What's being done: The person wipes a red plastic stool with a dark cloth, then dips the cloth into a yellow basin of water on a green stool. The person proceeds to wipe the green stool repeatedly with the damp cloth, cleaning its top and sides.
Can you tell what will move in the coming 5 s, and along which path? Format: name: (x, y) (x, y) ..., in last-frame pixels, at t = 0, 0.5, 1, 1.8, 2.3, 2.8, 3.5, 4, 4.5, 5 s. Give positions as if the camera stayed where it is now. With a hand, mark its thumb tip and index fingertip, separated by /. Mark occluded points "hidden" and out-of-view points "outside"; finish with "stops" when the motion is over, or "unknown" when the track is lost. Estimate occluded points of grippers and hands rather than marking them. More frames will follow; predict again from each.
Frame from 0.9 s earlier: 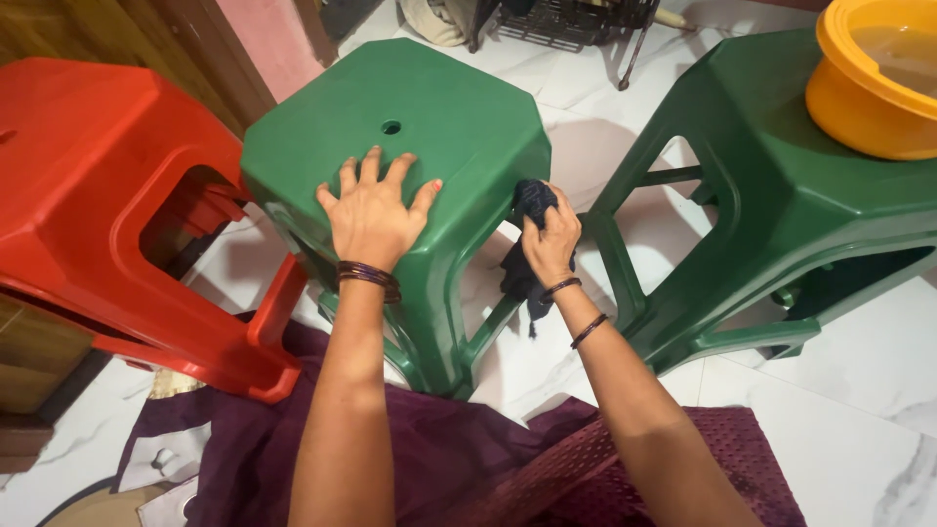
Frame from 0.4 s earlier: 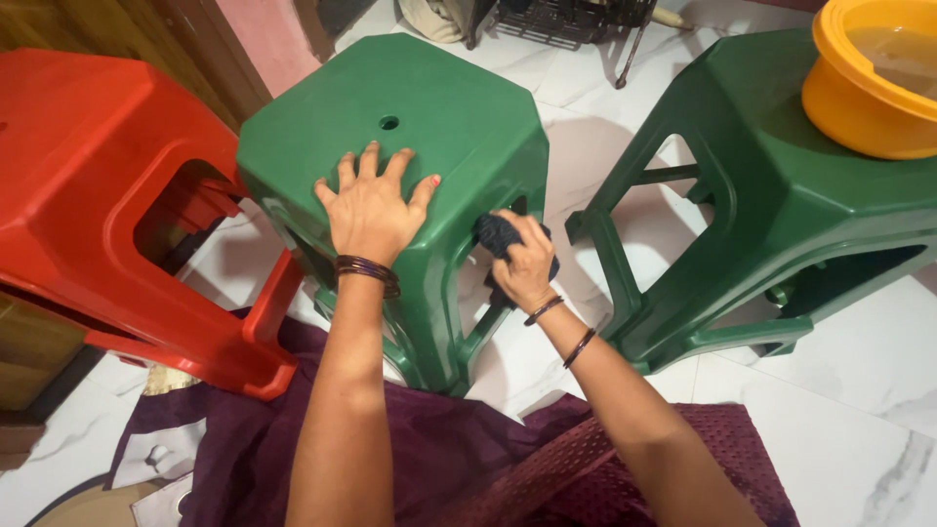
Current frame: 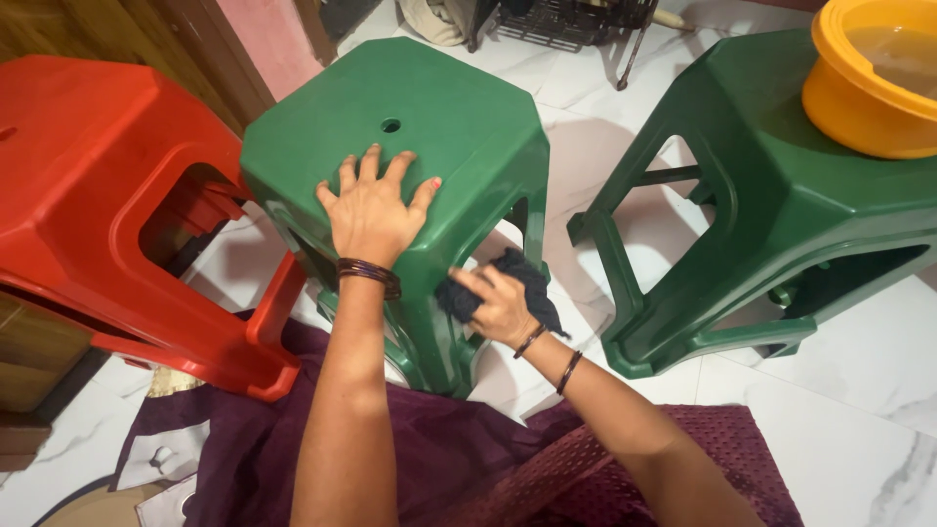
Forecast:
dark cloth: (501, 290) (521, 286) (506, 254) (542, 253) (529, 237) (475, 273) (469, 221) (469, 239) (543, 170) (561, 229)
green plastic stool: (401, 181) (405, 185) (403, 184) (408, 184) (407, 185) (402, 185) (403, 184) (406, 186) (412, 178) (425, 174)
left hand: (434, 184)/(406, 155) (438, 185)/(410, 158) (437, 185)/(410, 158) (443, 187)/(415, 158) (442, 186)/(413, 157) (440, 184)/(410, 156) (413, 174)/(410, 159) (430, 184)/(419, 161) (438, 190)/(427, 168) (453, 205)/(430, 177)
right hand: (467, 303)/(457, 290) (526, 229)/(544, 219) (510, 245)/(503, 226) (553, 209)/(553, 195) (539, 197)/(538, 183) (479, 276)/(471, 257) (457, 217)/(491, 162) (460, 232)/(485, 193) (555, 135)/(553, 126) (565, 157)/(549, 164)

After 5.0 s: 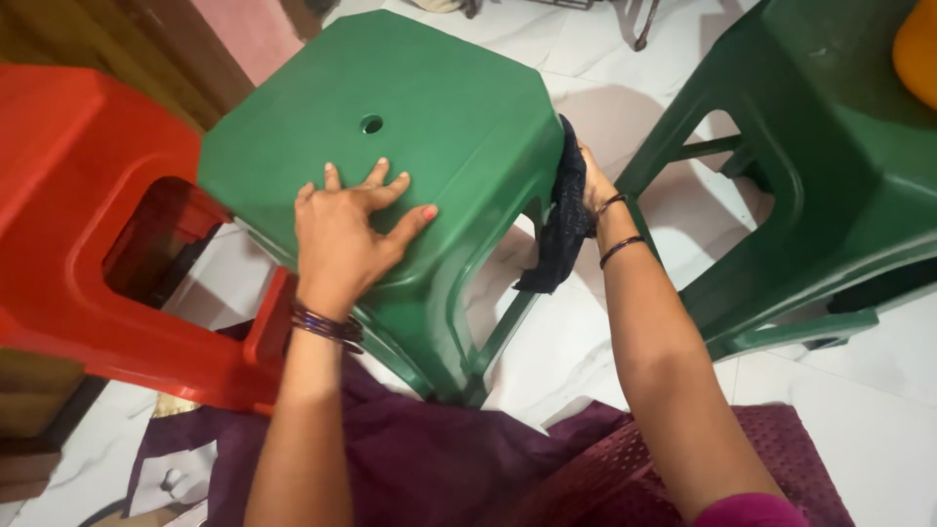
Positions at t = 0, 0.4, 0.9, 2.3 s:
dark cloth: (564, 212) (589, 251) (549, 303) (551, 335)
green plastic stool: (395, 179) (423, 185) (400, 189) (374, 206)
left hand: (431, 214)/(402, 181) (439, 223)/(426, 176) (423, 150)/(385, 159) (457, 150)/(421, 153)
right hand: (565, 130)/(547, 139) (597, 165)/(575, 174) (570, 231)/(550, 225) (531, 333)/(544, 324)

